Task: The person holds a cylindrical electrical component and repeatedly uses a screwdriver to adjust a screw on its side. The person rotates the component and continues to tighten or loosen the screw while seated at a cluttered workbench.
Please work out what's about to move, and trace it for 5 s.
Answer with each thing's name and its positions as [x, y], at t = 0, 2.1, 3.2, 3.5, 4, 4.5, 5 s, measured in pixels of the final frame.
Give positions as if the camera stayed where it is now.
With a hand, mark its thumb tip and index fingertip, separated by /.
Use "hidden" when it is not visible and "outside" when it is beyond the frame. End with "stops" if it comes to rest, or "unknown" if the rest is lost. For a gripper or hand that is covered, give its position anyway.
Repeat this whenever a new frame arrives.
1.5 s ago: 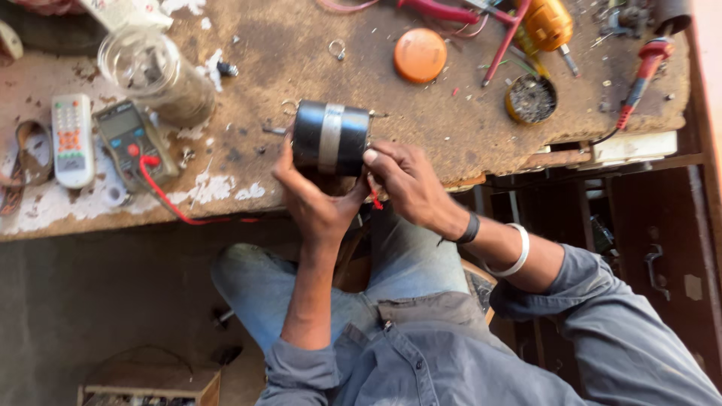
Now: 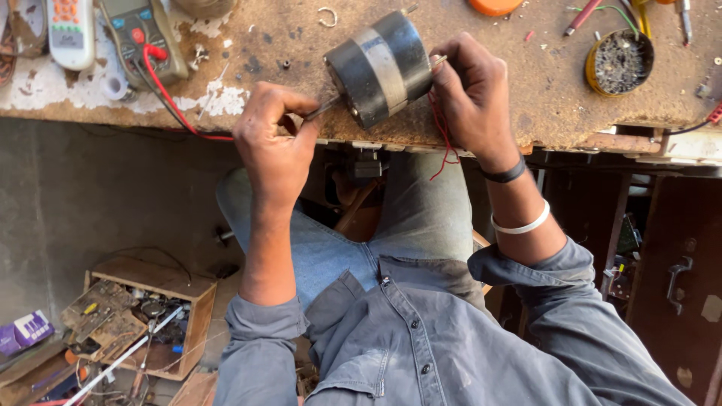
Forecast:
black cylindrical motor with silver band: [379, 69] [374, 46] [358, 18] [360, 30] [356, 28] [348, 42] [346, 44]
T-handle socket wrench with red handle: [587, 11] hidden outside [558, 2] [522, 77] [504, 112] [486, 133]
left hand: [319, 111]/[310, 103] [310, 70]/[301, 61] [298, 46]/[292, 46] [292, 46]/[290, 41] [395, 67]/outside [382, 81]/outside [372, 82]/[303, 3]

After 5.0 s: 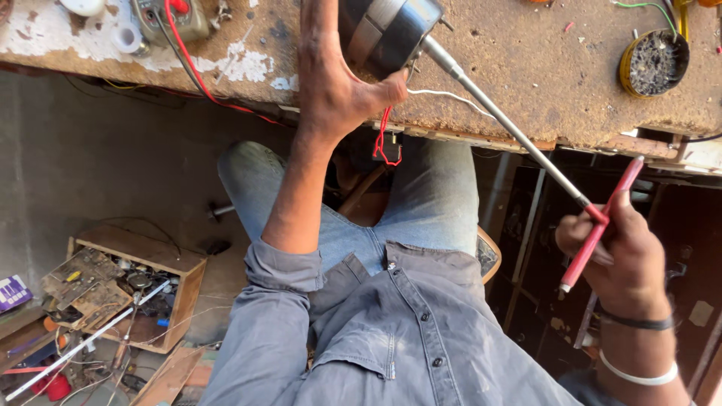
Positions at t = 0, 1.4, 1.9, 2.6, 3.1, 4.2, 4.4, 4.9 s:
black cylindrical motor with silver band: [381, 25] [381, 45] [377, 49] [382, 39] hidden [379, 41] [378, 40] [374, 28]
T-handle socket wrench with red handle: [514, 131] [475, 140] [474, 144] [476, 132] [481, 145] [505, 130] [494, 119] [486, 105]
left hand: [404, 68]/outside [402, 93]/[329, 26] [395, 94]/[331, 28] [397, 88]/[311, 21] unknown
right hand: [621, 195]/[577, 222] [542, 213]/[539, 195] [532, 211]/[532, 203] [556, 191]/[519, 192] [540, 220]/[569, 179] [559, 218]/[536, 188] [553, 211]/[528, 181] [529, 189]/[531, 158]

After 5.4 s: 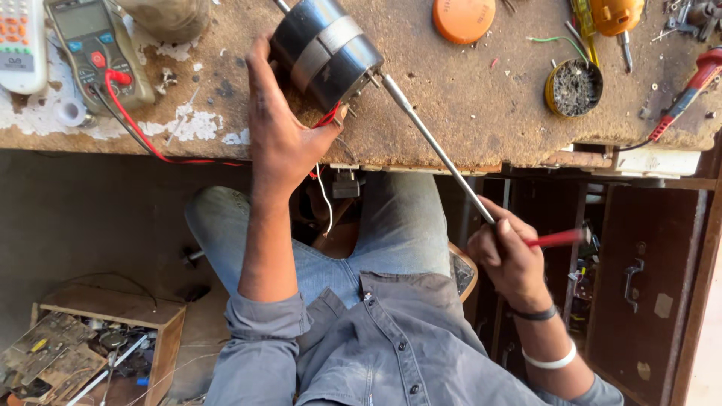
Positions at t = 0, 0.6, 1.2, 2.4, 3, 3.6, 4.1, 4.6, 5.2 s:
black cylindrical motor with silver band: [325, 52] [322, 56] [321, 61] [342, 89] [343, 90] [344, 88] [338, 97] [339, 95] [328, 95]
T-handle socket wrench with red handle: [442, 156] [437, 150] [435, 152] [424, 185] [425, 185] [418, 183] [407, 197] [430, 187] [431, 182]
left hand: [343, 108]/[269, 37] [341, 104]/[262, 33] [342, 106]/[264, 42] [335, 122]/[309, 83] [353, 119]/[308, 73] [337, 122]/[303, 78] [345, 138]/[289, 75] [359, 128]/[289, 76] [358, 125]/[266, 69]
right hand: [501, 219]/[478, 198] [506, 218]/[475, 200] [506, 214]/[470, 203] [489, 244]/[455, 227] [496, 245]/[463, 226] [470, 259]/[463, 225] [471, 254]/[440, 238] [503, 272]/[546, 209] [496, 254]/[502, 218]

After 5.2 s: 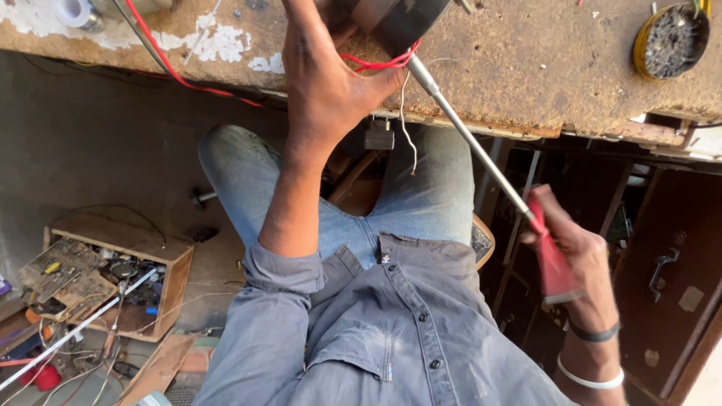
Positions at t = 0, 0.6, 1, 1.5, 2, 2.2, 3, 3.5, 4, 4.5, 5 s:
black cylindrical motor with silver band: [386, 14] [385, 9] [388, 8] [379, 10] [376, 13] [374, 11] [384, 13] outside outside outside outside
T-handle socket wrench with red handle: [474, 144] [487, 137] [477, 136] [476, 134] [481, 134] [474, 139] [467, 139] [605, 105] outside outside outside
left hand: [413, 60]/outside [412, 52]/outside [406, 54]/outside [395, 55]/outside [395, 54]/outside [394, 51]/outside [394, 57]/outside [382, 53]/outside outside [401, 83]/outside [427, 76]/outside
right hand: [535, 231]/[549, 192] [558, 224]/[610, 186] [559, 222]/[526, 218] [573, 214]/[548, 215] [556, 213]/[575, 188] [572, 214]/[534, 217] [557, 201]/[528, 235] [669, 207]/[631, 241] [663, 80]/[624, 68] [533, 77]/[553, 49] [450, 57]/[455, 69]

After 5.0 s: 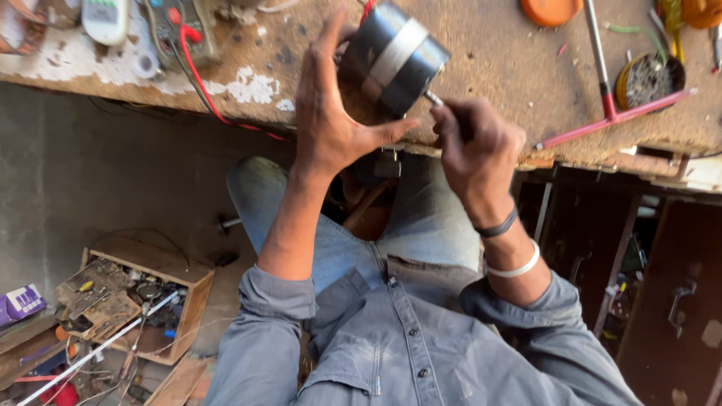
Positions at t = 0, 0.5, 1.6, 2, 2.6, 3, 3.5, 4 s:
black cylindrical motor with silver band: [395, 56] [398, 64] [403, 62] [399, 29] [382, 28] [364, 42] [359, 64] [356, 64]
T-handle socket wrench with red handle: [594, 39] [594, 39] [590, 40] [520, 88] [494, 115] [464, 150] [445, 175] [433, 164]
left hand: [418, 122]/[335, 18] [424, 124]/[347, 22] [427, 122]/[413, 85] [422, 58]/[385, 8] [405, 48]/outside [387, 75]/[328, 3] [364, 96]/[327, 50] [370, 96]/[329, 47]
right hand: [438, 105]/[444, 114] [440, 100]/[446, 109] [590, 77]/[600, 70] [552, 171]/[556, 138] [539, 192]/[545, 165] [629, 214]/[499, 191] [484, 257]/[491, 218] [468, 234]/[469, 200]

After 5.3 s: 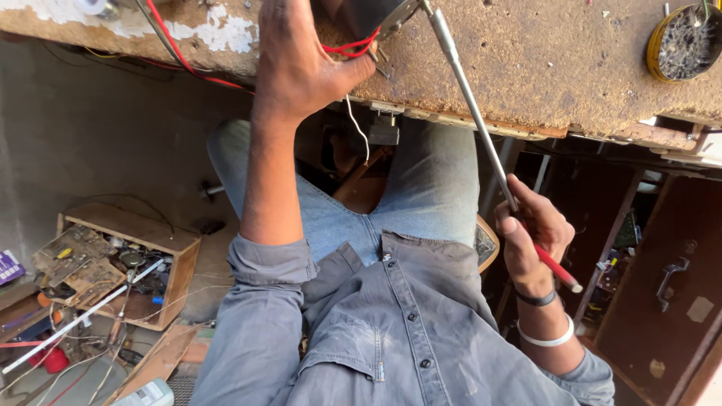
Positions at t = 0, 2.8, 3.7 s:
T-handle socket wrench with red handle: [476, 115] [458, 142] [562, 69]
right hand: [506, 216]/[515, 180] [498, 234]/[505, 202] [591, 178]/[578, 127]

